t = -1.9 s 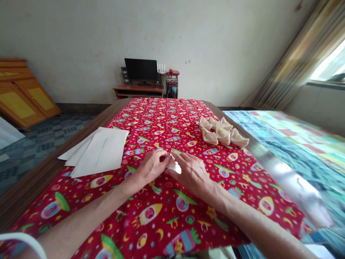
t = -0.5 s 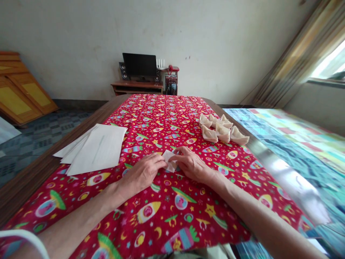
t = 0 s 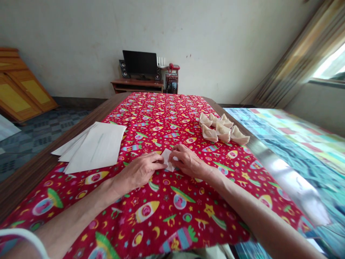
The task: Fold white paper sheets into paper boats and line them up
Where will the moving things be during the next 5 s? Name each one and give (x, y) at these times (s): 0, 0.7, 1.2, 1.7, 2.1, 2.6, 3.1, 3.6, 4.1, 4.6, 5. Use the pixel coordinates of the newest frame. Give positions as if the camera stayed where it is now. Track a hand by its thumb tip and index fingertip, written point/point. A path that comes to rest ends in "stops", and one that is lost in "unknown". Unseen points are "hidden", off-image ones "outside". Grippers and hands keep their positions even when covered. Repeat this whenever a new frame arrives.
white paper folded into a boat: (169, 160) (168, 159) (168, 159) (168, 156) (167, 156) (171, 155) (168, 154) (168, 156) (166, 156) (164, 155) (163, 152)
left hand: (156, 166)/(169, 169) (157, 170)/(172, 171) (164, 169)/(170, 163) (163, 161)/(162, 163) (161, 157)/(156, 162) (166, 161)/(171, 153) (169, 172)/(174, 160) (162, 170)/(166, 160) (160, 160)/(165, 153) (163, 159)/(168, 154) (162, 156)/(167, 147)
right hand: (173, 161)/(170, 161) (174, 160)/(173, 160) (176, 168)/(169, 166) (174, 157)/(173, 159) (174, 155)/(178, 158) (174, 155)/(177, 156) (174, 162)/(170, 159) (180, 164)/(176, 162) (175, 161)/(174, 161) (171, 161)/(168, 161) (168, 156)/(170, 158)

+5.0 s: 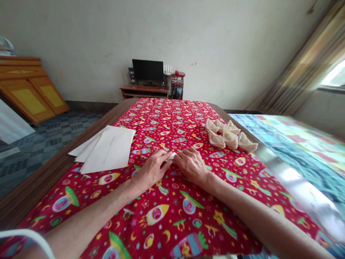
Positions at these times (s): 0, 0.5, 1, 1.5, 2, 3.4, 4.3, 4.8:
white paper folded into a boat: (172, 157) (174, 158) (175, 164) stops
left hand: (172, 160)/(176, 152) (168, 157)/(172, 142) (172, 163)/(178, 161) (172, 167)/(175, 163) (172, 167)/(172, 165) (171, 162)/(168, 167) (174, 162)/(167, 166) (171, 163)/(168, 161)
right hand: (177, 160)/(179, 162) (180, 157)/(178, 157) (182, 164)/(179, 162) (182, 166)/(179, 164) (185, 166)/(182, 164) (182, 163)/(183, 163) (177, 163)/(183, 164) (182, 161)/(184, 164)

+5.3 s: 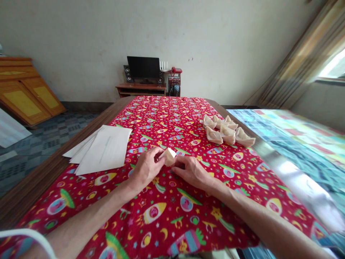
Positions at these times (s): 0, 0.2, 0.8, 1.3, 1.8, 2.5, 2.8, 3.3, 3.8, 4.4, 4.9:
white paper folded into a boat: (169, 157) (170, 156) (175, 160) (175, 165) (174, 165) (174, 167) (175, 166) (174, 166) (173, 166) (176, 168) (177, 158)
left hand: (164, 156)/(164, 156) (166, 156)/(166, 159) (170, 158)/(171, 158) (170, 165)/(171, 168) (169, 167)/(168, 170) (168, 164)/(167, 169) (168, 164)/(166, 167) (171, 166)/(165, 166) (168, 164)/(165, 162) (174, 161)/(172, 162) (171, 152)/(169, 154)
right hand: (174, 168)/(175, 170) (175, 159)/(176, 154) (181, 156)/(180, 159) (182, 165)/(179, 166) (180, 168)/(179, 169) (181, 164)/(182, 167) (179, 164)/(182, 167) (177, 165)/(182, 165) (178, 166)/(183, 166) (178, 162)/(178, 161) (182, 155)/(181, 158)

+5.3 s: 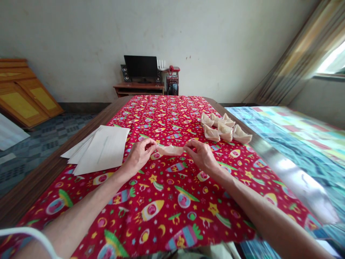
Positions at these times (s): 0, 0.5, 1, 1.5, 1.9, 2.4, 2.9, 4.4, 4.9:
white paper folded into a boat: (170, 150) (171, 155) (174, 154) (172, 155) (170, 156) (174, 156) (173, 156) (175, 160) (171, 169)
left hand: (158, 145)/(157, 148) (156, 152)/(156, 155) (159, 164)/(178, 154) (157, 169)/(175, 157) (151, 169)/(167, 159) (154, 167)/(173, 158) (161, 168)/(174, 162) (167, 155)/(167, 148) (168, 159)/(171, 150)
right hand: (185, 148)/(185, 150) (186, 152)/(186, 155) (186, 152)/(186, 155) (174, 168)/(170, 156) (177, 171)/(174, 158) (179, 167)/(173, 162) (179, 166)/(175, 163) (180, 157)/(180, 161) (175, 165)/(175, 170)

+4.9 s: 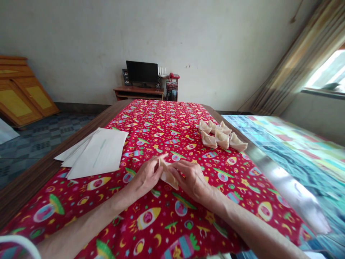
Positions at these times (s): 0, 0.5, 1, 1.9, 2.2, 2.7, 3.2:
white paper folded into a boat: (169, 175) (169, 175) (170, 175) (175, 168) (180, 172) (245, 154) (243, 158)
left hand: (166, 164)/(169, 156) (165, 165)/(168, 152) (168, 165)/(168, 152) (172, 173)/(171, 155) (170, 175)/(170, 154) (169, 178)/(177, 166) (170, 181)/(179, 175)
right hand: (173, 170)/(172, 176) (174, 169)/(173, 175) (174, 169)/(172, 172) (179, 172)/(187, 183) (185, 173)/(189, 183) (246, 156)/(250, 163) (244, 157)/(248, 165)

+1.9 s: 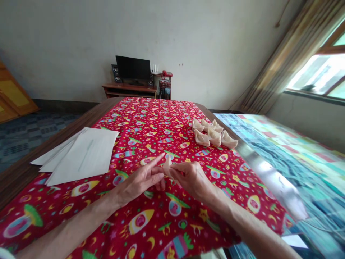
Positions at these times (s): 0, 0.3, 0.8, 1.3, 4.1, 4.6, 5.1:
white paper folded into a boat: (169, 168) (174, 172) (236, 151) (234, 156) stops
white paper sheet: hidden hidden hidden hidden (96, 150) (123, 157) (153, 158)
white paper sheet: (87, 154) (87, 154) (87, 154) (87, 154) (93, 148) (121, 155) (153, 157)
left hand: (165, 174)/(164, 154) (163, 176)/(163, 154) (163, 179)/(171, 166) (164, 182)/(173, 175) (104, 157)/(99, 165) (129, 167)/(122, 174) (169, 180)/(167, 180)
right hand: (173, 172)/(181, 183) (178, 172)/(183, 183) (237, 153)/(240, 159) (235, 154)/(239, 162) (172, 179)/(178, 183) (172, 179)/(178, 184) (173, 179)/(169, 182)

